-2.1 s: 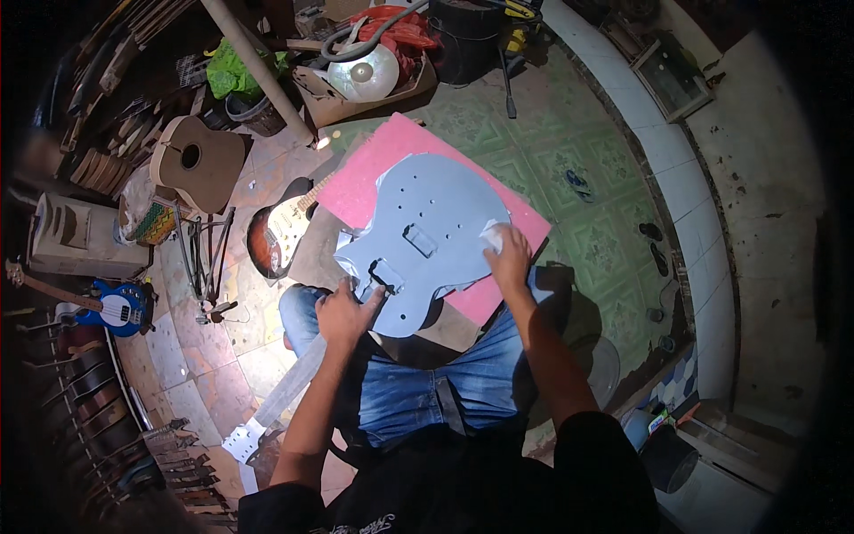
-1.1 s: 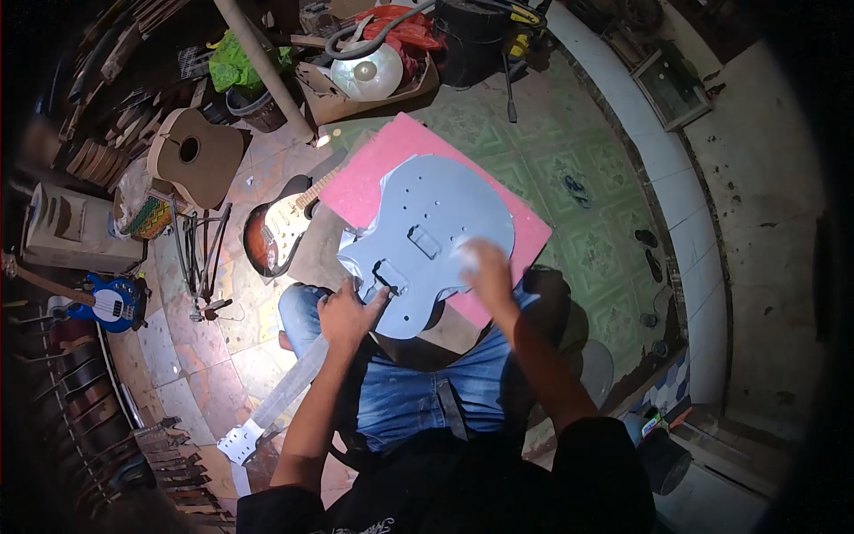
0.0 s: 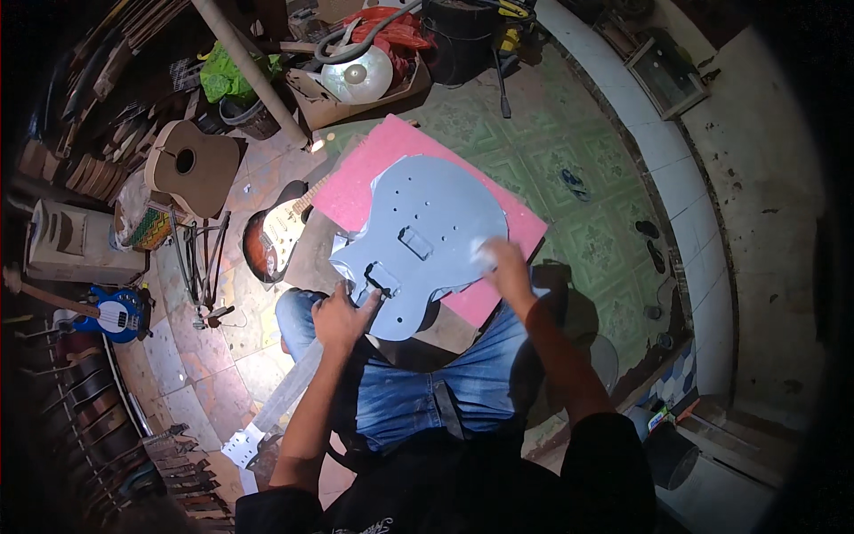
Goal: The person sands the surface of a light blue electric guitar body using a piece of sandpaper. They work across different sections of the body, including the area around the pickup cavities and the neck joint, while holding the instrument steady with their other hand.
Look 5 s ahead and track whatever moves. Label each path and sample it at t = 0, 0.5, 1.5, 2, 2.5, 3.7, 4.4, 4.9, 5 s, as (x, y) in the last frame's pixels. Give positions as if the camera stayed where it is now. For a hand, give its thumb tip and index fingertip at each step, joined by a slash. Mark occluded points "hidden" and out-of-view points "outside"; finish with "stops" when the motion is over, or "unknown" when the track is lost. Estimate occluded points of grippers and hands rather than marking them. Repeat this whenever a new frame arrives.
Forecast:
white folded sandpaper pad: (483, 252) (495, 244) (499, 239) (457, 253) (431, 273) (407, 305) (402, 317) (479, 259) (506, 248)
right hand: (482, 275)/(476, 257) (496, 260)/(498, 239) (494, 255)/(499, 234) (455, 272)/(456, 249) (434, 292)/(433, 265) (405, 323)/(407, 296) (400, 335)/(398, 305) (469, 273)/(480, 251) (493, 259)/(506, 242)

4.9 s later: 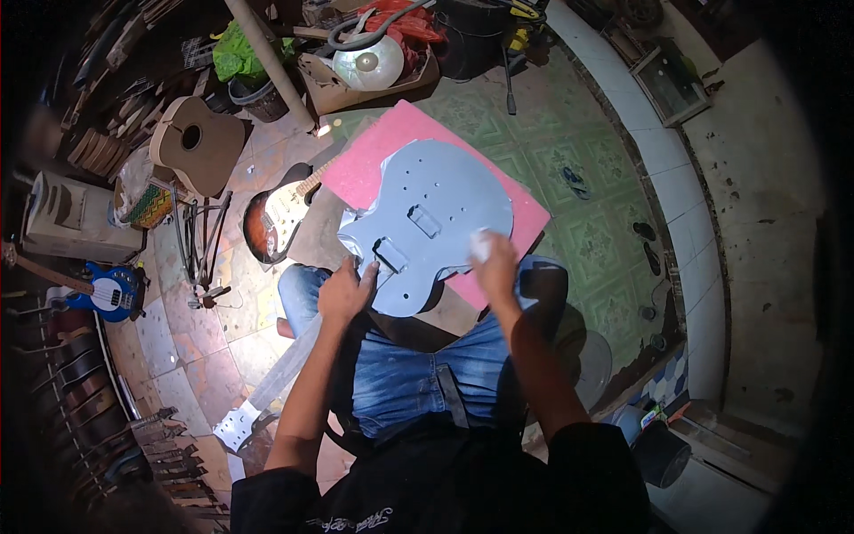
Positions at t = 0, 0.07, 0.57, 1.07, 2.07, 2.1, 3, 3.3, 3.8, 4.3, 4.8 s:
white folded sandpaper pad: (480, 244) (507, 235) (469, 316) (469, 308) (468, 289) stops
small grey sandpaper piece: hidden hidden (445, 303) (454, 288) (415, 297) (413, 293) (382, 304) (372, 307) (396, 280) (371, 312) (411, 271)
left hand: (375, 264)/(352, 266) (374, 265)/(351, 266) (371, 265)/(348, 265) (373, 267)/(349, 265) (374, 300)/(365, 291) (364, 290)/(351, 279) (354, 278)/(347, 285) stops
right hand: (471, 257)/(482, 236) (494, 245)/(508, 230) (449, 298)/(444, 302) (456, 292)/(465, 278) (414, 309)/(410, 299) (417, 301)/(411, 292) (396, 302)/(385, 296) (387, 312)/(375, 307) (401, 294)/(391, 284) (383, 319)/(371, 313) (420, 284)/(410, 275)

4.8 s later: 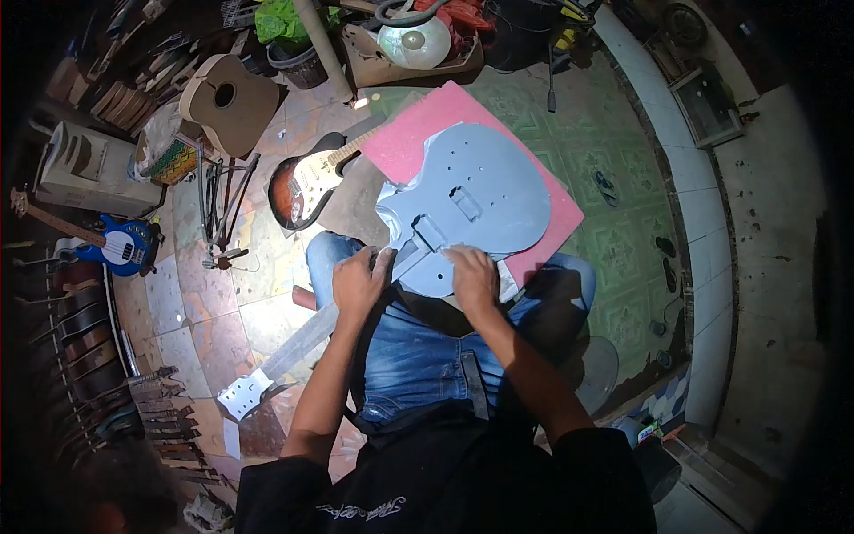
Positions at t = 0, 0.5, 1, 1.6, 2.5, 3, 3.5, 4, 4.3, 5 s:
small grey sandpaper piece: (447, 252) (415, 295) (463, 246) hidden hidden hidden hidden hidden (441, 251) (567, 257)
left hand: (388, 251)/(378, 258) (396, 257)/(377, 256) (407, 290)/(379, 247) (410, 293)/(381, 246) (407, 297)/(379, 251) (410, 297)/(381, 247) (406, 295)/(378, 249) (411, 298)/(382, 248) (406, 300)/(374, 249) (527, 287)/(528, 242)
right hand: (454, 266)/(446, 256) (431, 299)/(416, 291) (465, 264)/(457, 251) (458, 286)/(450, 276) (461, 276)/(451, 267) (514, 252)/(508, 238) (483, 256)/(475, 242) (475, 251)/(466, 241) (453, 262)/(443, 254) (570, 266)/(574, 254)

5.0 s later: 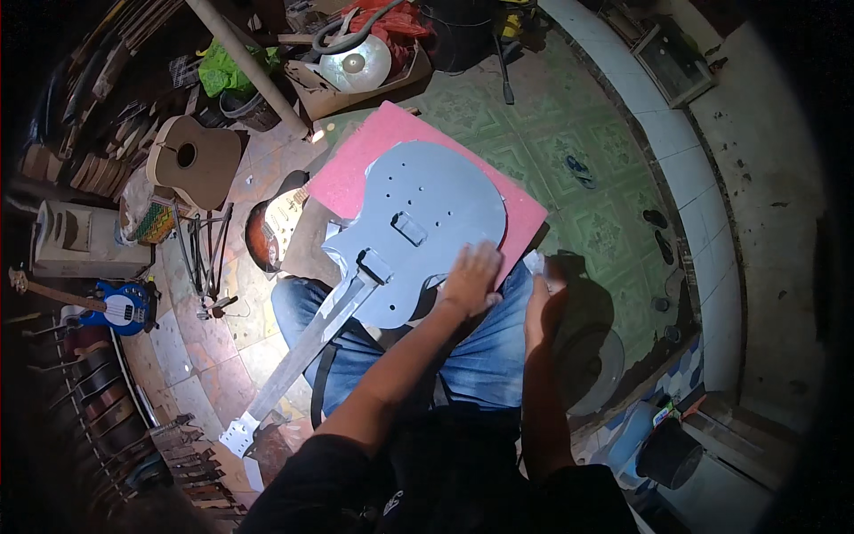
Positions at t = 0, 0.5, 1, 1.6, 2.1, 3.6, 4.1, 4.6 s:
white folded sandpaper pad: (467, 299) (467, 299) (464, 298) (461, 296) (439, 300) (387, 234) (408, 250) (437, 277)
small grey sandpaper piece: (534, 263) (511, 272) (458, 291) (409, 322) (399, 310) hidden hidden hidden
right hand: (538, 273)/(542, 258) (511, 277)/(510, 262) (463, 295)/(463, 279) (461, 291)/(477, 277) (439, 322)/(458, 296) (402, 251)/(391, 228) (427, 265)/(415, 249) (448, 295)/(442, 272)

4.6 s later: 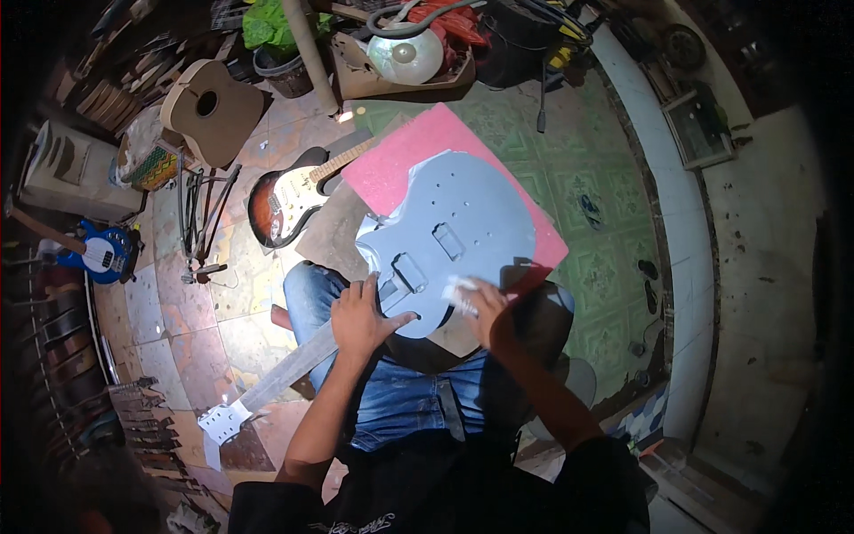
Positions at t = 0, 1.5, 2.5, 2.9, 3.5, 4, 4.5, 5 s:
white folded sandpaper pad: (460, 294) (497, 249) (536, 224) (510, 215) (518, 208) (500, 215) (474, 239) (457, 259)
right hand: (463, 311)/(463, 289) (491, 265)/(504, 248) (526, 227)/(542, 217) (501, 228)/(515, 214) (509, 218)/(525, 204) (490, 229)/(505, 213) (468, 256)/(479, 239) (454, 278)/(463, 259)

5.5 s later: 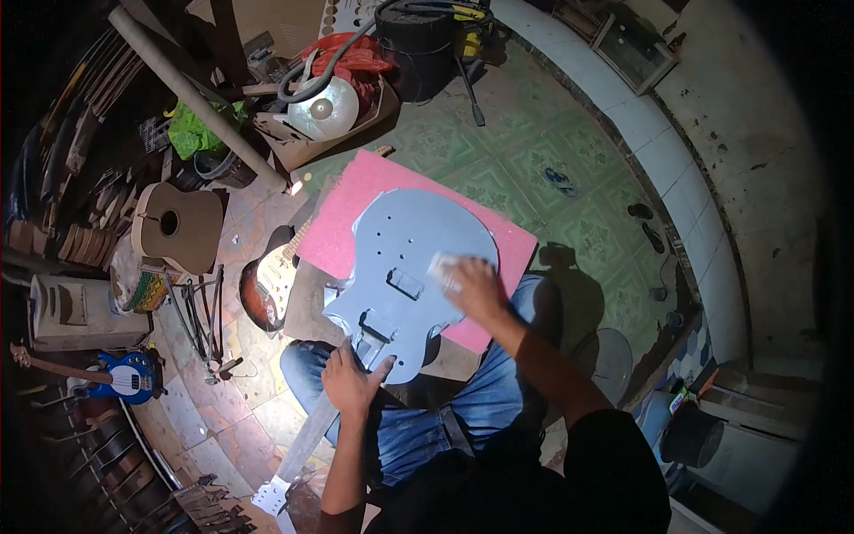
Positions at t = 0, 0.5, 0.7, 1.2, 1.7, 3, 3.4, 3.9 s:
white folded sandpaper pad: (444, 270) (482, 240) (442, 280) (447, 280) (463, 255) (475, 246) (478, 241) (480, 235)
right hand: (447, 291)/(447, 269) (472, 265)/(478, 247) (444, 297)/(447, 277) (449, 301)/(450, 279) (465, 273)/(468, 253) (467, 269)/(474, 249) (474, 254)/(485, 236) (474, 251)/(486, 233)

